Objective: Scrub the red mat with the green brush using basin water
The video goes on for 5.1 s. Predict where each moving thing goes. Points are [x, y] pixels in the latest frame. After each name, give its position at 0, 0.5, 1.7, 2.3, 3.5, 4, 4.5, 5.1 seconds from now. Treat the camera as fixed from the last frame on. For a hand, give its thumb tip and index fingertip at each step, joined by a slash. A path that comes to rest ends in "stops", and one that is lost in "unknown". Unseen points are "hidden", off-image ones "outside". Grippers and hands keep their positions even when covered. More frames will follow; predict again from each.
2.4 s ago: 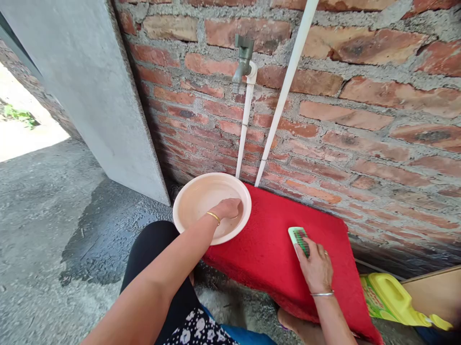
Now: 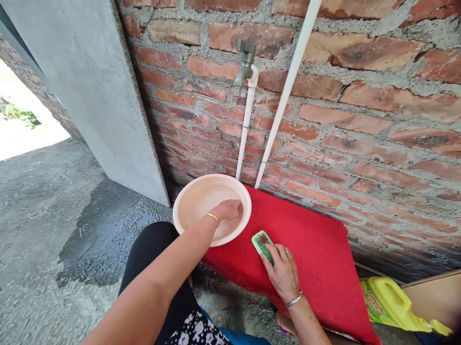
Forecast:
green scrub brush: [264, 245] [298, 243] [270, 243] [268, 242] [275, 244] [289, 242] [267, 244] [265, 246]
right hand: [265, 254]/[265, 245] [295, 247]/[300, 241] [271, 250]/[272, 242] [268, 249]/[269, 240] [274, 252]/[275, 244] [286, 247]/[290, 240] [267, 253]/[268, 244] [266, 256]/[266, 247]

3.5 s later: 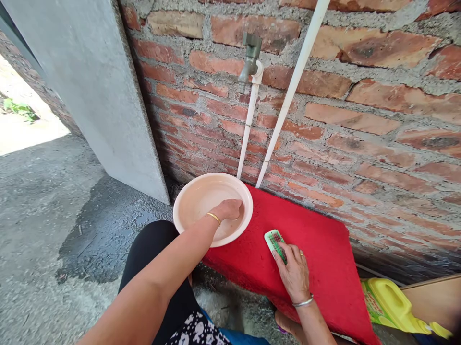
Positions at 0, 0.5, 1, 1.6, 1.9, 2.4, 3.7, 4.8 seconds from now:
green scrub brush: [276, 244] [291, 243] [268, 245] [266, 246] [281, 244] [271, 245] stops
right hand: [275, 252]/[277, 244] [288, 248]/[292, 240] [269, 253]/[270, 244] [267, 257]/[267, 247] [280, 252]/[282, 243] [271, 255]/[272, 246] [273, 252]/[275, 242] [273, 251]/[275, 242]

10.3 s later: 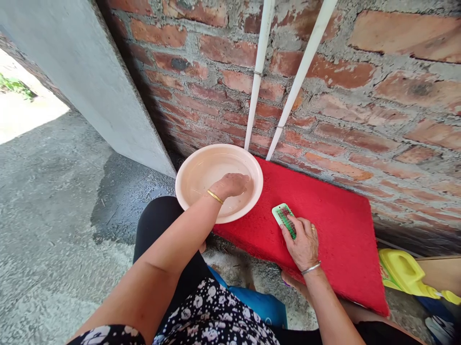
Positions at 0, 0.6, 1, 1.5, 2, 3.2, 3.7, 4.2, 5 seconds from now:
green scrub brush: [285, 219] [285, 219] [285, 219] [285, 219] [315, 221] [308, 225] [362, 247] [273, 228] [262, 209]
right hand: [283, 225]/[287, 216] [284, 225]/[288, 216] [284, 226]/[288, 217] [284, 226]/[287, 217] [313, 226]/[320, 220] [307, 230]/[310, 223] [361, 245]/[370, 242] [274, 234]/[273, 224] [265, 214]/[263, 206]

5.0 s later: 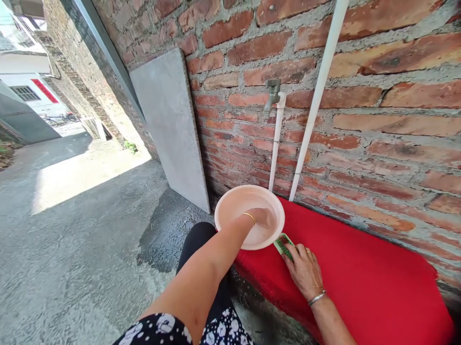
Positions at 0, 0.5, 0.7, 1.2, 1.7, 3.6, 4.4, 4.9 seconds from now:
green scrub brush: [285, 247] [306, 246] [288, 237] [390, 266] [303, 223] [436, 310] [404, 294] [343, 262]
right hand: [289, 253]/[287, 245] [306, 252]/[308, 244] [292, 242]/[290, 235] [387, 262]/[397, 263] [305, 229]/[305, 223] [427, 317]/[441, 312] [389, 299]/[414, 289] [342, 266]/[344, 256]

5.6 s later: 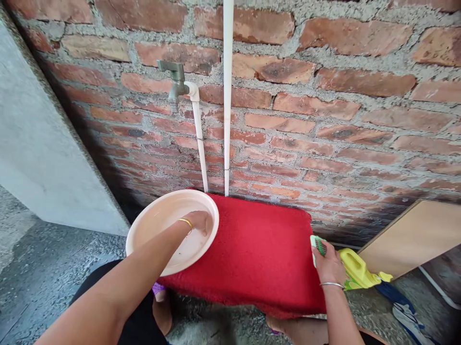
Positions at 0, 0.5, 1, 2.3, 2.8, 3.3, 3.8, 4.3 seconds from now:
green scrub brush: [318, 249] [318, 249] [229, 229] [280, 245] [261, 245] [276, 249] [254, 255] [321, 266]
right hand: [315, 245]/[321, 242] [313, 247]/[319, 243] [231, 233]/[231, 226] [280, 250]/[279, 241] [260, 250]/[260, 241] [275, 253]/[277, 245] [253, 262]/[253, 251] [318, 260]/[326, 256]

